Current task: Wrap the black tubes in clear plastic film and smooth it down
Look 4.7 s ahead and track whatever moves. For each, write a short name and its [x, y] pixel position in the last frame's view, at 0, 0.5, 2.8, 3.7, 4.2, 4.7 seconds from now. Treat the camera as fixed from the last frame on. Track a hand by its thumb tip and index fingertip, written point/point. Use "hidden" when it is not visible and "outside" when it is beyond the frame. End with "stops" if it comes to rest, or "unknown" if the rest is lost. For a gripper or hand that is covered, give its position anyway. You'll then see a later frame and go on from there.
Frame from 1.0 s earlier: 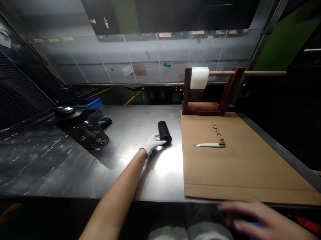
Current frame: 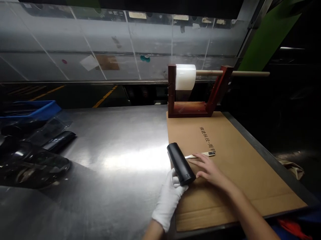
black plastic tube: [181, 163] [185, 169] outside outside outside [185, 168]
cream utility knife: [202, 155] [207, 157] [222, 160] stops
red air blow gun: [292, 225] hidden hidden outside outside outside
left hand: [190, 184]/[182, 169] [186, 190]/[177, 168] outside unknown
right hand: [196, 174]/[190, 161] [211, 158]/[207, 155] unknown

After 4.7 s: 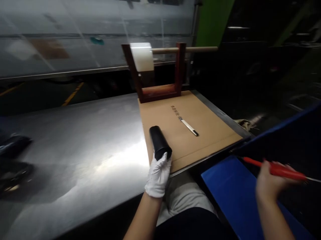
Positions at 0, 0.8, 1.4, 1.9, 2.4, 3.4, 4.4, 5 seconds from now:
red air blow gun: [283, 171] [232, 155] stops
clear plastic film on a roll: [142, 57] [142, 57] [142, 57] [143, 61] [134, 55] [130, 45] [117, 35] [117, 42]
right hand: [265, 159]/[292, 163] [191, 163]/[191, 149] [170, 127]/[165, 121] [149, 85]/[151, 84] [150, 94]/[154, 91] [157, 104]/[161, 110] [165, 112]/[169, 122] [168, 115]/[171, 125]

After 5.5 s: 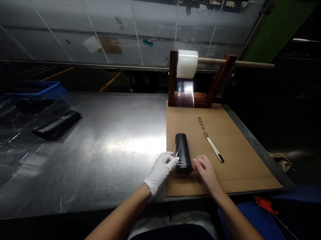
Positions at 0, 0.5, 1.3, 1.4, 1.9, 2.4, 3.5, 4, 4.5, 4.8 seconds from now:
black plastic tube: [183, 153] [183, 153] [183, 153] [183, 153] [186, 158] [186, 160] [185, 161] [184, 161] [186, 161] [188, 162]
left hand: [179, 157]/[174, 165] [178, 155]/[178, 159] [179, 162]/[181, 170] [178, 164]/[180, 172] [178, 166]/[181, 176] [177, 168]/[181, 177] [176, 172]/[180, 184] [175, 170]/[181, 181] [179, 171]/[179, 182] [182, 174]/[183, 179]
right hand: [194, 160]/[195, 170] [193, 158]/[194, 169] [196, 166]/[197, 176] [196, 167]/[198, 178] [197, 170]/[200, 183] [197, 171]/[198, 184] [194, 174]/[196, 177] [196, 171]/[192, 175] [195, 174]/[193, 178] [196, 174]/[193, 178]

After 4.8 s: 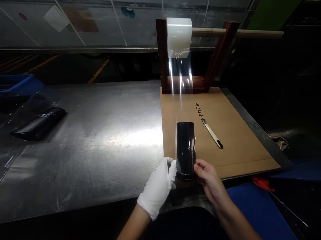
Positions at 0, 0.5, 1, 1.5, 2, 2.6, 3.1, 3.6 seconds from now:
black plastic tube: [186, 150] [188, 150] [186, 150] [187, 153] [186, 153] [183, 152] [179, 153] [178, 156]
clear plastic film on a roll: [179, 37] [177, 38] [176, 39] [178, 38] [181, 35] [183, 35] [184, 32] [180, 31]
left hand: [179, 165]/[180, 170] [178, 159]/[182, 157] [189, 149]/[180, 128] [171, 137]/[169, 123] [174, 148]/[185, 146] [179, 164]/[179, 156] [173, 165]/[175, 155] [171, 168]/[173, 156]
right hand: [193, 164]/[190, 168] [196, 163]/[194, 167] [195, 164]/[194, 169] [197, 165]/[197, 173] [197, 163]/[192, 170] [201, 160]/[202, 142] [182, 144]/[186, 123] [192, 158]/[198, 139]

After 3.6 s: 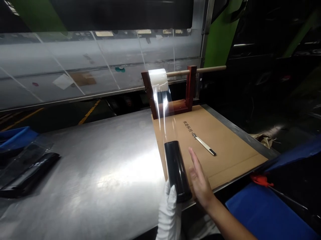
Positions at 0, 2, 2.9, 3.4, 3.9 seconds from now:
black plastic tube: [177, 171] hidden [171, 174] [172, 176] [173, 176]
cream utility knife: [206, 146] [193, 138] [185, 136] hidden hidden
right hand: [189, 168]/[191, 151] [194, 140]/[191, 137] [191, 137]/[185, 133] unknown

